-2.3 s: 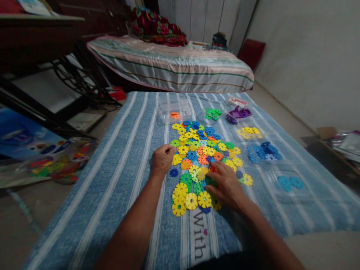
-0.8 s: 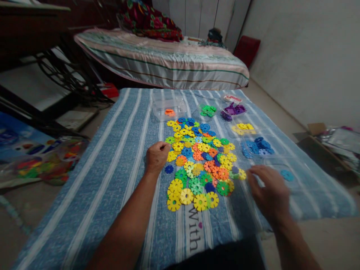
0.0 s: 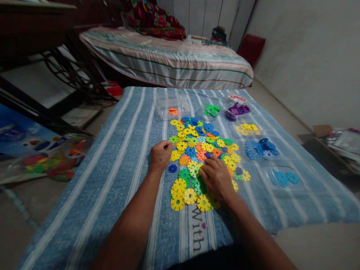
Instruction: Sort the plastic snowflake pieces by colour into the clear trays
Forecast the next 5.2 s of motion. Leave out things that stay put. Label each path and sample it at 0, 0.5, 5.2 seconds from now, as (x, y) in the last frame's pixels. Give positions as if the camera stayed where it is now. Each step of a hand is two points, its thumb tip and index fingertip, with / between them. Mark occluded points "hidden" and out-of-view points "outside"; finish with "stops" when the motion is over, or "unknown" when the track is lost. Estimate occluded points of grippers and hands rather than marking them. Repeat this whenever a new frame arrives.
right hand: (201, 172)/(200, 171) (209, 167)/(206, 156) (204, 186)/(200, 186)

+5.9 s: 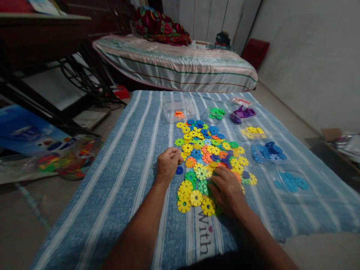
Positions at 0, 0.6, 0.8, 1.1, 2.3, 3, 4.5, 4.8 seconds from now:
left hand: (180, 151)/(180, 153) (181, 152)/(180, 154) (181, 152)/(181, 154) (181, 152)/(181, 154) (181, 153)/(181, 154) (196, 177)/(193, 169) (181, 162)/(178, 164) (178, 162)/(179, 163)
right hand: (211, 184)/(209, 182) (199, 184)/(196, 180) (196, 186)/(193, 181) (203, 180)/(203, 182) (228, 163)/(228, 166) (252, 170)/(249, 171) (263, 166)/(264, 167) (255, 172)/(255, 170)

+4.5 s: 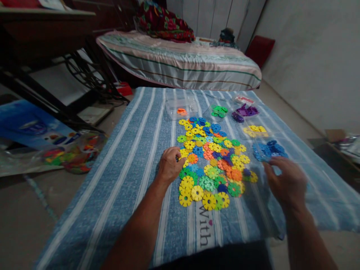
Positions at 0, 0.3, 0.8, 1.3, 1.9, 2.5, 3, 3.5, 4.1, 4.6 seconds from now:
light blue snowflake piece: (193, 177) (193, 177) (193, 177) (193, 177) (193, 177) (189, 172) (190, 167) hidden hidden hidden
left hand: (183, 158)/(180, 160) (180, 158)/(180, 159) (184, 163)/(185, 162) (187, 171)/(186, 169) (184, 172)/(186, 170) (179, 174)/(186, 170) (180, 173)/(185, 169) (180, 171)/(185, 169) (180, 167)/(185, 163) (180, 165)/(185, 162)
right hand: (263, 164)/(265, 165) (255, 169)/(256, 168) (202, 175)/(200, 171) (205, 173)/(204, 175) (264, 166)/(264, 166) (192, 173)/(193, 174) (190, 172)/(189, 173) (284, 161)/(286, 164) (196, 169)/(198, 169) (196, 168)/(196, 169)

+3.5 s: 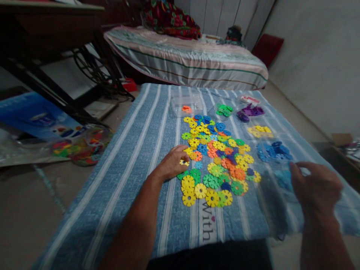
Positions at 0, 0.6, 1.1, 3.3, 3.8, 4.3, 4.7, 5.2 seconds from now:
yellow snowflake piece: (184, 162) (183, 160) (182, 159) (183, 156) (184, 157) (188, 157) (187, 155) (182, 153)
left hand: (184, 167)/(188, 165) (183, 164)/(188, 160) (183, 162)/(188, 158) (187, 159)/(188, 155) (190, 161)/(189, 153) (195, 160)/(193, 152) (192, 158)/(191, 153) (184, 153)/(186, 152)
right hand: (289, 162)/(290, 165) (199, 166)/(201, 166) (199, 165)/(199, 166) unknown

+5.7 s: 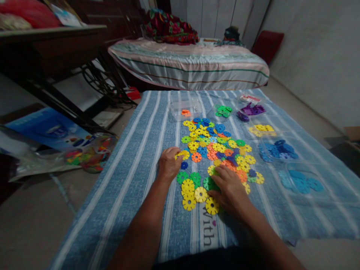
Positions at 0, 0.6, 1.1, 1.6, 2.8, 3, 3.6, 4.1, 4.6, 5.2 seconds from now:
green snowflake piece: hidden hidden (210, 182) (211, 182) (209, 176) (212, 164) hidden hidden hidden hidden
left hand: (181, 155)/(182, 153) (178, 154)/(180, 153) (178, 153)/(181, 153) (179, 153)/(181, 152) (175, 142)/(177, 145) (173, 140)/(175, 144) (173, 142)/(176, 145) (174, 141)/(176, 145) (173, 140)/(175, 143) (247, 172)/(245, 161)
right hand: (211, 190)/(209, 180) (210, 189)/(209, 179) (209, 186)/(204, 179) (208, 186)/(205, 177) (207, 179)/(208, 180) (211, 165)/(212, 169) (220, 118)/(221, 125) (236, 136)/(233, 139) (236, 134)/(232, 138) (239, 132)/(234, 137)

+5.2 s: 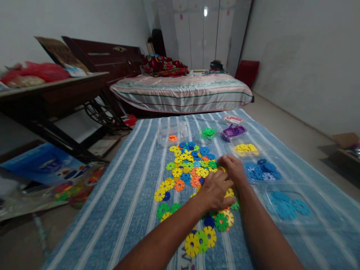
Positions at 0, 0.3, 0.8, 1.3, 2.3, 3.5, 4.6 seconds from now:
left hand: (234, 200)/(232, 188) (213, 190)/(217, 180) (207, 182)/(209, 176) (222, 182)/(219, 177) (210, 191)/(213, 188) (171, 189)/(179, 185) (170, 222)/(172, 222)

